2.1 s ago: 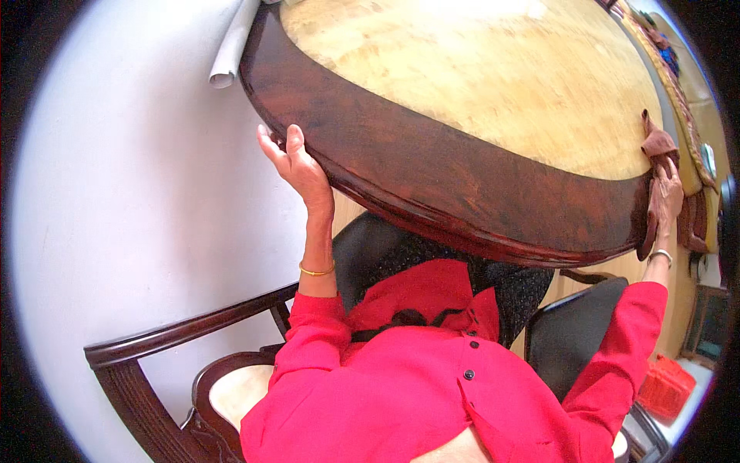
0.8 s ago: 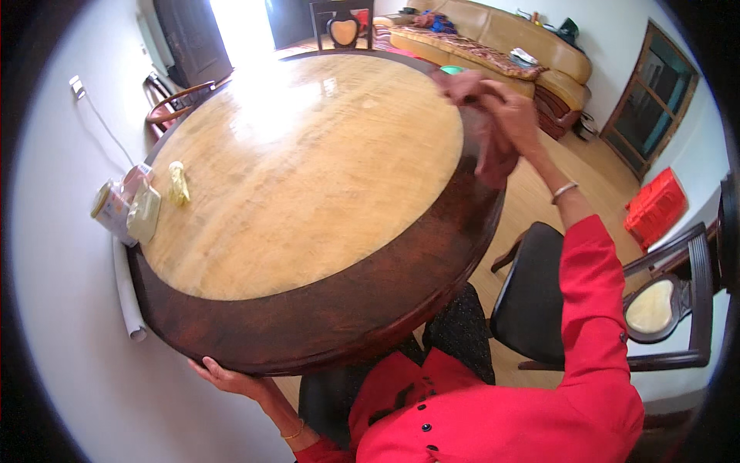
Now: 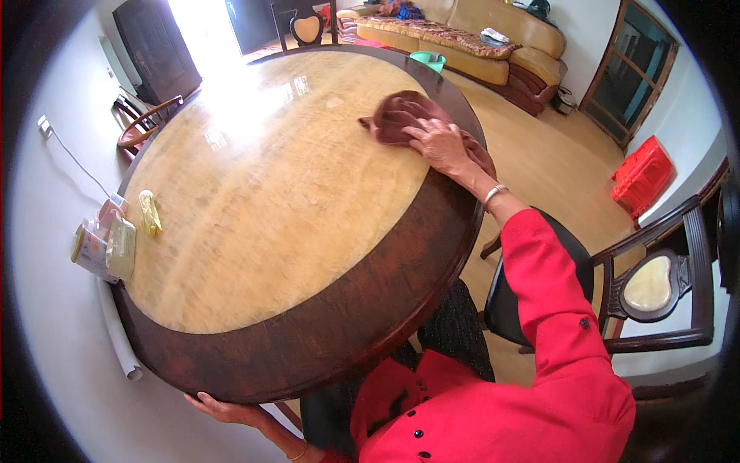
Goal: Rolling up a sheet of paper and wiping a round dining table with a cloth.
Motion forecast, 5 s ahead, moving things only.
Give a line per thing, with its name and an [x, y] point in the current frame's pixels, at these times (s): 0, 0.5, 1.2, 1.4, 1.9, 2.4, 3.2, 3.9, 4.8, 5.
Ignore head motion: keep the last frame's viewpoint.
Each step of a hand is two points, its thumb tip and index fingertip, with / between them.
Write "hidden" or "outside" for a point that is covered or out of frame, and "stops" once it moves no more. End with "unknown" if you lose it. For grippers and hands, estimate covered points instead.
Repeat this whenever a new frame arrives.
reddish-brown cloth: [414, 123] [428, 118] [336, 294] [361, 238] [390, 173] [419, 134] [433, 118] [432, 90] [494, 179] [540, 246]
left hand: [196, 397]/[186, 390] [199, 397]/[187, 390] [199, 398]/[187, 393] [199, 395]/[188, 388] [195, 398]/[186, 391] [196, 398]/[186, 389] [198, 392]/[184, 391] [197, 392]/[184, 394] [208, 412]/[195, 418] [211, 402]/[198, 408]
right hand: [408, 144]/[404, 131] [399, 128]/[407, 114] [363, 352]/[333, 322] [391, 232]/[386, 227] [405, 198]/[399, 162] [424, 151]/[426, 132] [432, 130]/[437, 115] [431, 101]/[435, 90] [500, 172]/[497, 174] [538, 238]/[538, 240]

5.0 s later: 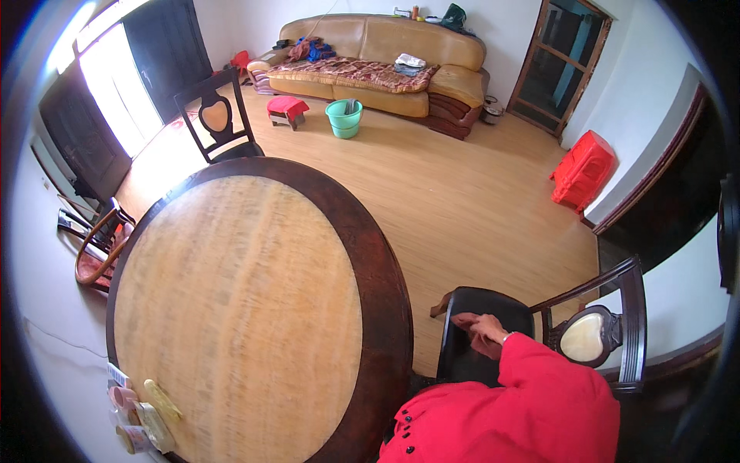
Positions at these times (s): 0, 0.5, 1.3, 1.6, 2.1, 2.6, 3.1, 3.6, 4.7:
reddish-brown cloth: [474, 331] [461, 326] [490, 251] [481, 254] [409, 154] [332, 116] [303, 303] [183, 283] [283, 153]
left hand: outside outside [288, 320]/[299, 329] [284, 331]/[291, 337] [336, 179]/[330, 180] [328, 114]/[329, 117] [298, 288]/[299, 308] [188, 281]/[185, 282] [276, 159]/[275, 168]
right hand: [471, 327]/[472, 324] [466, 320]/[462, 316] [489, 243]/[487, 244] [489, 249]/[487, 252] [410, 150]/[408, 153] [374, 115]/[370, 120] [395, 143]/[397, 145] [338, 133]/[341, 137] [266, 85]/[265, 86]

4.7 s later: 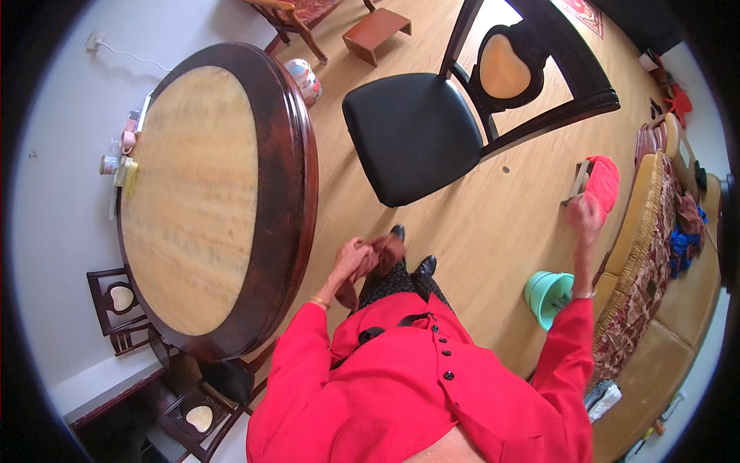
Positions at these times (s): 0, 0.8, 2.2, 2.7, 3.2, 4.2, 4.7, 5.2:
reddish-brown cloth: [379, 256] [418, 194] [408, 221] [402, 220] [397, 224] [499, 130] [492, 92] [479, 80]
dark wooden dining chair with black seat: [460, 113] [445, 107] [419, 117] [419, 112] [421, 113] [373, 103] stops
left hand: [351, 254]/[347, 246] [402, 187]/[414, 184] [402, 206]/[415, 203] [384, 214]/[396, 205] [374, 218]/[385, 210] [488, 114]/[497, 120] [491, 95]/[489, 96] [480, 74]/[480, 74]
right hand: [563, 191]/[565, 185] [580, 90]/[580, 84] [571, 92]/[562, 77] [562, 71]/[552, 63] [562, 77]/[553, 64] [581, 181]/[575, 181] [590, 209]/[586, 211] [569, 177]/[565, 179]

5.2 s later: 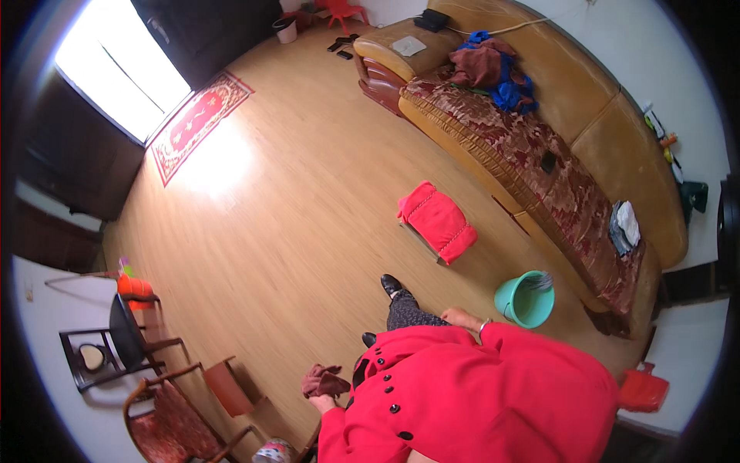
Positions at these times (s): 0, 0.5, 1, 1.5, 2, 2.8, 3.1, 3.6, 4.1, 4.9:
reddish-brown cloth: [324, 382] [323, 353] [320, 359] [267, 347] [261, 353] [164, 251] [158, 245] [140, 200] [147, 182] [132, 155]
left hand: [316, 376]/[315, 375] [313, 374]/[310, 374] [320, 370]/[315, 373] [261, 348]/[256, 351] [248, 360]/[246, 352] [154, 259]/[161, 246] [149, 251]/[156, 245] [133, 204]/[139, 201] [138, 187]/[143, 190] [125, 159]/[130, 156]
right hand: [443, 319]/[443, 321] [441, 254]/[441, 258] [436, 264]/[439, 271] [359, 236]/[361, 239] [262, 241]/[264, 242] [216, 179]/[218, 182] [240, 179]/[240, 181] [191, 156]/[194, 158] [213, 108]/[213, 110] [178, 111]/[179, 113]

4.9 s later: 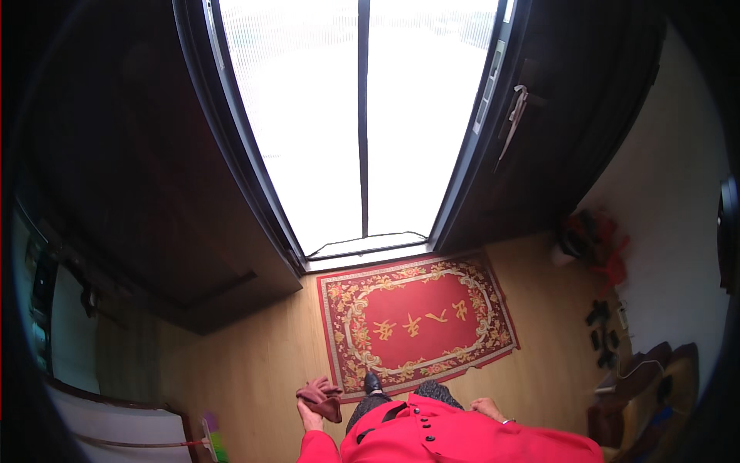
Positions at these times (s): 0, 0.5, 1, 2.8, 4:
reddish-brown cloth: [320, 397] [318, 378] [319, 323] [379, 253] [510, 381]
left hand: [299, 395]/[309, 388] [303, 377]/[308, 374] [300, 320]/[311, 317] [383, 238]/[387, 245] [521, 351]/[515, 357]
right hand: [470, 407]/[468, 407] [441, 358]/[440, 360] [460, 319]/[459, 321] unknown

